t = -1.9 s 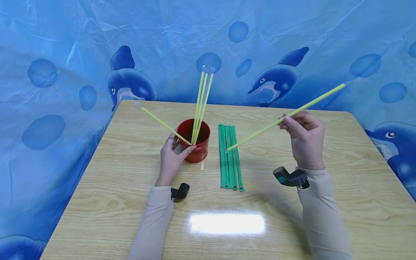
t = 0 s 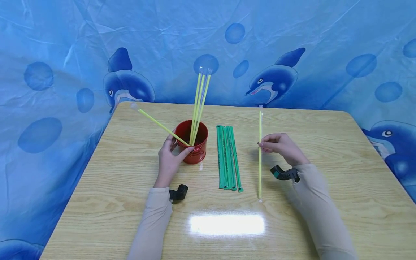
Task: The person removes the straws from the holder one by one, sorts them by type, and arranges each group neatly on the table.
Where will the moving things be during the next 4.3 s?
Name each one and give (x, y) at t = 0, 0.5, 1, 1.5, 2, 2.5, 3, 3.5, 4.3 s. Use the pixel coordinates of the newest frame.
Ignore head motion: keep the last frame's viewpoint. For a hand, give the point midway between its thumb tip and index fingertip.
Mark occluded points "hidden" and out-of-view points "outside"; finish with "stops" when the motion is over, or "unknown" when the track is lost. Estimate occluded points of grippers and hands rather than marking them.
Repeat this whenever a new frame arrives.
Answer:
yellow wrapped straw: (260, 153) (254, 156) (252, 159) (251, 158) (249, 159) stops
right hand: (263, 144) (255, 147) (252, 150) (251, 150) (251, 150) (252, 147) (247, 142) (240, 140) (229, 136)

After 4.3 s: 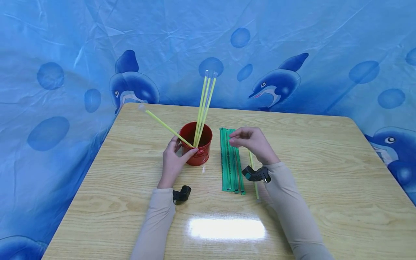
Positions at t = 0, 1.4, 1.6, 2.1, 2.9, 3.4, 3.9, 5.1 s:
yellow wrapped straw: (172, 131) (172, 131) (172, 131) (172, 131) (181, 122) (201, 117) (226, 115) (262, 111)
right hand: (233, 139) (189, 130) (182, 129) (182, 137) (187, 131) (202, 126) (226, 119) (259, 117)

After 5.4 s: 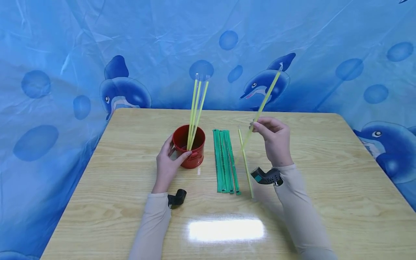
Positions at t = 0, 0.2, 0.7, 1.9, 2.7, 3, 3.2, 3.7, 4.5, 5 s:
yellow wrapped straw: (260, 111) (258, 125) (261, 137) (256, 156) (252, 159) stops
right hand: (257, 122) (259, 127) (263, 135) (259, 150) (255, 154) stops

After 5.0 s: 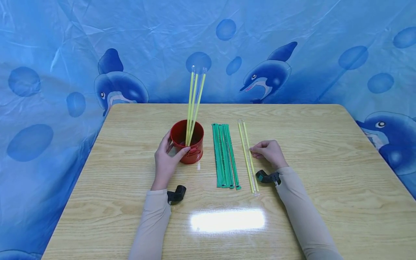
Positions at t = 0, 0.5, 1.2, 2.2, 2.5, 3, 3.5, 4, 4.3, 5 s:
yellow wrapped straw: (250, 155) (250, 155) (242, 132) stops
right hand: (255, 149) (255, 150) (256, 148) (243, 133) (234, 128) (224, 125) (215, 121) (204, 117) (200, 114) (198, 113)

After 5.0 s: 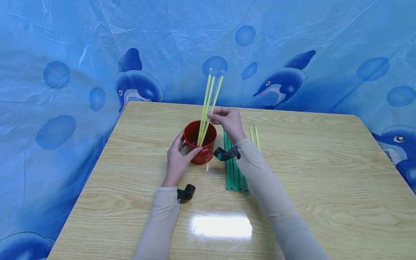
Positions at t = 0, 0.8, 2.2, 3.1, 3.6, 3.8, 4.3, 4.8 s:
yellow wrapped straw: (211, 113) (218, 114) (268, 93) (271, 102) (279, 109) (282, 116) (286, 136) (281, 149)
right hand: (212, 114) (218, 111) (263, 99) (274, 99) (283, 106) (287, 112) (290, 129) (284, 142)

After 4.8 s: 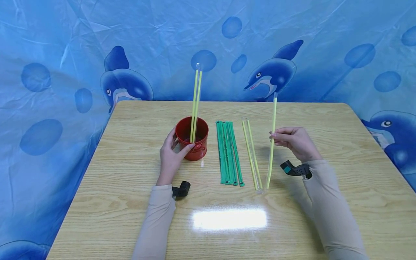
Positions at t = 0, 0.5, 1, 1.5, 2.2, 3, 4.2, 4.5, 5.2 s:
yellow wrapped straw: (272, 141) (269, 145) (267, 145) (263, 148) (260, 151) stops
right hand: (275, 134) (271, 137) (268, 138) (265, 141) stops

